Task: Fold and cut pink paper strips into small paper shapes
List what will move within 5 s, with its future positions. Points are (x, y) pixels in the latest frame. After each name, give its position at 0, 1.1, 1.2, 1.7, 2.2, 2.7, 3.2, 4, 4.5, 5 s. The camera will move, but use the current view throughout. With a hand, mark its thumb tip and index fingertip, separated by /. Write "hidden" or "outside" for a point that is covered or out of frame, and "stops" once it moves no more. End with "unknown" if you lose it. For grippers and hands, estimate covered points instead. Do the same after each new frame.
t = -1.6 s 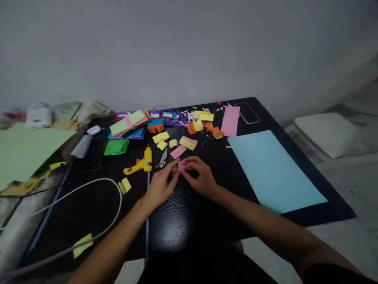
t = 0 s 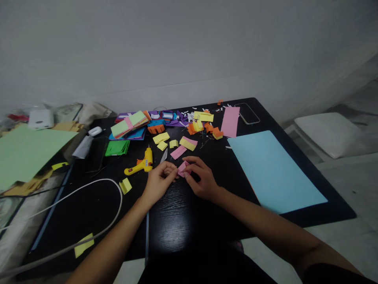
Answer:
small folded pink paper piece: (182, 168) (179, 178) (179, 176) (181, 177) (182, 174) (181, 177) (180, 177) (178, 177) (178, 183) (177, 181)
right hand: (186, 174)/(184, 174) (182, 177)/(178, 177) (183, 176)/(180, 175) (183, 174)/(180, 175) (180, 180)/(180, 173) (183, 173)/(179, 169) (182, 175)/(181, 172) (180, 176)/(181, 173) (182, 183)/(178, 179) (179, 182)/(178, 176)

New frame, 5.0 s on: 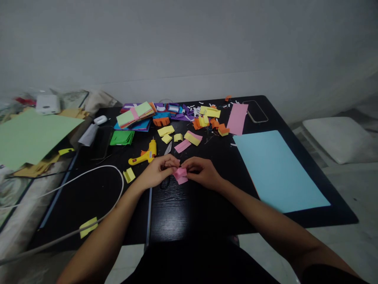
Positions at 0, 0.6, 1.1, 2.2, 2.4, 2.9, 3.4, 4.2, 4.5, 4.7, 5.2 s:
small folded pink paper piece: (180, 174) (179, 175) (178, 176) (178, 176) (178, 176) (178, 179) (182, 169) (183, 169) (183, 168) (184, 169) (187, 165)
left hand: (178, 169)/(180, 166) (181, 172)/(180, 174) (182, 173)/(180, 176) (180, 172)/(180, 174) (181, 173)/(180, 175) (183, 176)/(180, 180) (177, 174)/(180, 167) (181, 169)/(178, 166) (182, 169)/(180, 161) (183, 169)/(182, 162) (179, 166)/(182, 163)
right hand: (183, 175)/(182, 169) (181, 178)/(181, 170) (181, 178)/(181, 172) (183, 176)/(181, 171) (182, 176)/(180, 171) (181, 179)/(179, 175) (184, 171)/(185, 165) (184, 170)/(187, 163) (184, 170)/(185, 164) (184, 170)/(184, 165) (186, 167)/(185, 162)

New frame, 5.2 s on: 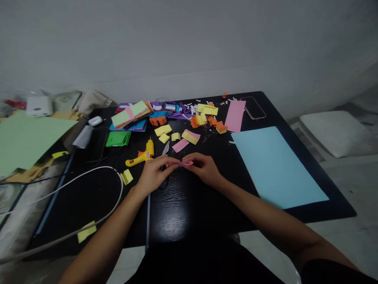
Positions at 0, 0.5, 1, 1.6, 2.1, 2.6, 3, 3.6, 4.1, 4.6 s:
left hand: (177, 166)/(180, 162) (173, 163)/(179, 163) (182, 164)/(180, 165) (180, 162)/(178, 165) (180, 162)/(176, 161) (184, 172)/(187, 167) (181, 164)/(179, 161) (181, 163)/(180, 161) (179, 164)/(180, 164) (183, 164)/(181, 164)
right hand: (184, 166)/(184, 162) (185, 164)/(185, 162) (184, 163)/(185, 164) (184, 164)/(184, 164) (184, 168)/(184, 167) (182, 167)/(189, 153) (181, 171)/(183, 163) stops

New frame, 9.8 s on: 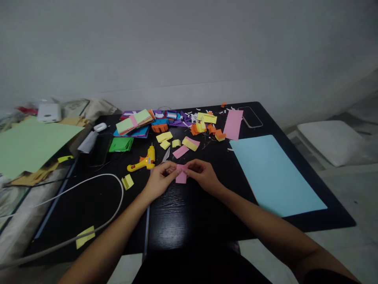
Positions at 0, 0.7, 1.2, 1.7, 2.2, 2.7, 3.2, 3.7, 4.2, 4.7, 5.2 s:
left hand: (182, 170)/(181, 170) (180, 172)/(181, 172) (182, 171)/(182, 170) (181, 171)/(183, 171) (182, 172)/(182, 171) (181, 171)/(181, 171) (179, 169)/(181, 169) (178, 167)/(180, 165) (179, 171)/(177, 159) (178, 170)/(180, 165) (178, 172)/(181, 169)

